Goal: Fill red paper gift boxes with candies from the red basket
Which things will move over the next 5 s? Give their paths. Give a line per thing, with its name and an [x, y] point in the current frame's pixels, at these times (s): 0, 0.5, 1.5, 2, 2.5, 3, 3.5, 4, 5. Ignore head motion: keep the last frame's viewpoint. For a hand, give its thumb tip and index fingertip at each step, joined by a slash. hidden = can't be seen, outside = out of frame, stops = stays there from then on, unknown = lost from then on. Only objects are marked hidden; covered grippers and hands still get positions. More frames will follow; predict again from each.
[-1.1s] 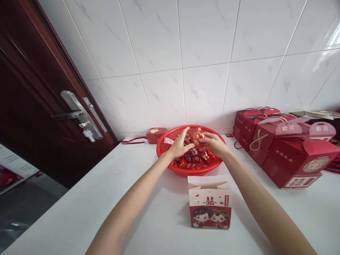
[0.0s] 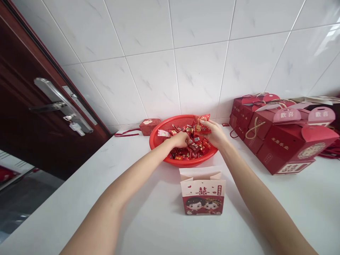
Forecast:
left hand: [184, 147]/[188, 146] [184, 150]/[190, 146] [194, 126]/[194, 126] [194, 128]/[193, 126] [194, 135]/[193, 138] [185, 160]/[188, 153] [181, 165]/[184, 158] [190, 144]/[191, 140] [182, 153]/[190, 140]

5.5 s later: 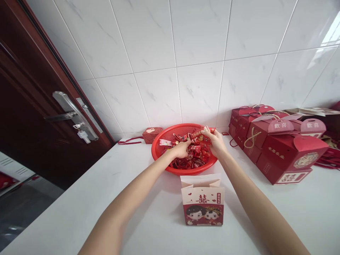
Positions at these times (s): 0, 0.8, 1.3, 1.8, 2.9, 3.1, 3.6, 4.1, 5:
gift box with cartoon wedding couple: [203, 202] [203, 202] [203, 202] [195, 182] [195, 183] [195, 184] [195, 186] [199, 191] [197, 191]
bunch of long red and orange candy packets: [203, 134] [205, 140] [236, 158] [202, 155] [193, 156] [189, 163] [191, 171] [197, 178] hidden
left hand: [187, 158]/[193, 143] [187, 144]/[181, 133] [198, 181]/[198, 182] [191, 180]/[196, 168] [191, 180]/[196, 163] [191, 181]/[194, 165] [188, 181]/[195, 163] [189, 174]/[195, 164] [189, 172]/[194, 163]
right hand: [200, 130]/[205, 130] [205, 133]/[200, 129] [235, 161]/[235, 155] [200, 162]/[201, 151] [189, 160]/[189, 157] [187, 165]/[186, 161] [193, 177]/[191, 176] [200, 179]/[194, 182] [183, 182]/[184, 189]

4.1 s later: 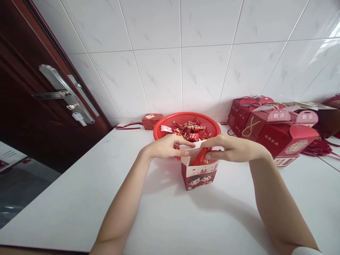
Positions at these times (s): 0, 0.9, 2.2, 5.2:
gift box with cartoon wedding couple: [200, 171] [197, 171] [205, 154] [299, 168]
left hand: [192, 155]/[196, 147] [192, 153]/[196, 146] [197, 136]/[194, 120] unknown
right hand: [203, 158]/[198, 161] [188, 160]/[186, 167] [208, 124]/[204, 125] [242, 171]/[242, 175]

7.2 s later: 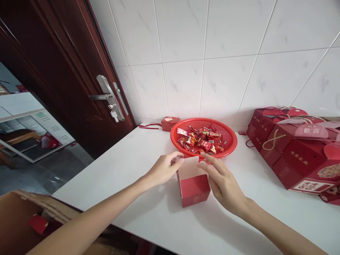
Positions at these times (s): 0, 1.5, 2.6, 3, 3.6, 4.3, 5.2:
small red gift box with white label: [193, 184] [206, 185] stops
bunch of small red wrapped candies: hidden hidden [210, 129] [213, 130] [210, 130] [221, 128] [219, 126]
left hand: [186, 161]/[187, 159] [200, 147]/[197, 150] [206, 146]/[202, 136] [207, 148]/[205, 144] [212, 136]/[211, 120] [211, 136]/[209, 133] [209, 130]/[213, 125]
right hand: [211, 171]/[197, 162] [239, 153]/[232, 152] [213, 126]/[213, 125] [215, 128]/[215, 126] [212, 126]/[215, 130] [225, 117]/[226, 124] [218, 120]/[219, 126]

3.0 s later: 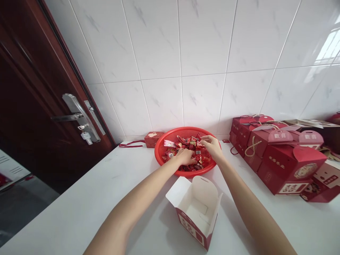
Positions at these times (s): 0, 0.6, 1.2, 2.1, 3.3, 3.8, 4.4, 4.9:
small red gift box with white label: [196, 211] [196, 211] [196, 211] [196, 211] [196, 211] [196, 211] [197, 219] [191, 206]
bunch of small red wrapped candies: [199, 143] [195, 143] [205, 140] [204, 139] [206, 140] [213, 147] [202, 178] [190, 177]
flat red candy packet with white label: hidden hidden hidden hidden [193, 144] [192, 191] [193, 219] [193, 219]
left hand: [195, 162]/[193, 158] [199, 149]/[195, 133] [198, 148]/[196, 145] [195, 144]/[198, 137] [197, 140]/[192, 143] [195, 182]/[198, 171] [184, 205]/[182, 201] [179, 207]/[183, 186]
right hand: [201, 142]/[200, 139] [196, 140]/[200, 143] [207, 130]/[210, 136] [202, 134]/[204, 139] [205, 131]/[205, 137] [206, 137]/[206, 145] [193, 182]/[208, 190] [188, 176]/[187, 180]

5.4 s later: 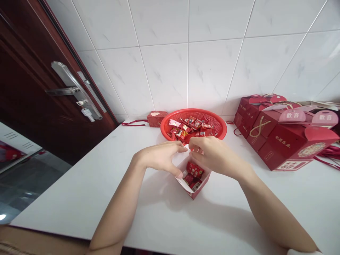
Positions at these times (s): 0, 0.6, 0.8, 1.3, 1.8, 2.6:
small red gift box with white label: [192, 178] [193, 177] [194, 178] [193, 180] [192, 178] [207, 175]
left hand: [183, 178]/[189, 152] [189, 173]/[191, 158] [189, 184]/[190, 169] [186, 185]/[186, 178] [193, 177]/[187, 163] [213, 171]/[198, 164]
right hand: [197, 152]/[196, 156] [209, 168]/[210, 157] [207, 164]/[210, 158] [204, 167]/[208, 158] [205, 166]/[205, 163] [209, 167]/[213, 161]

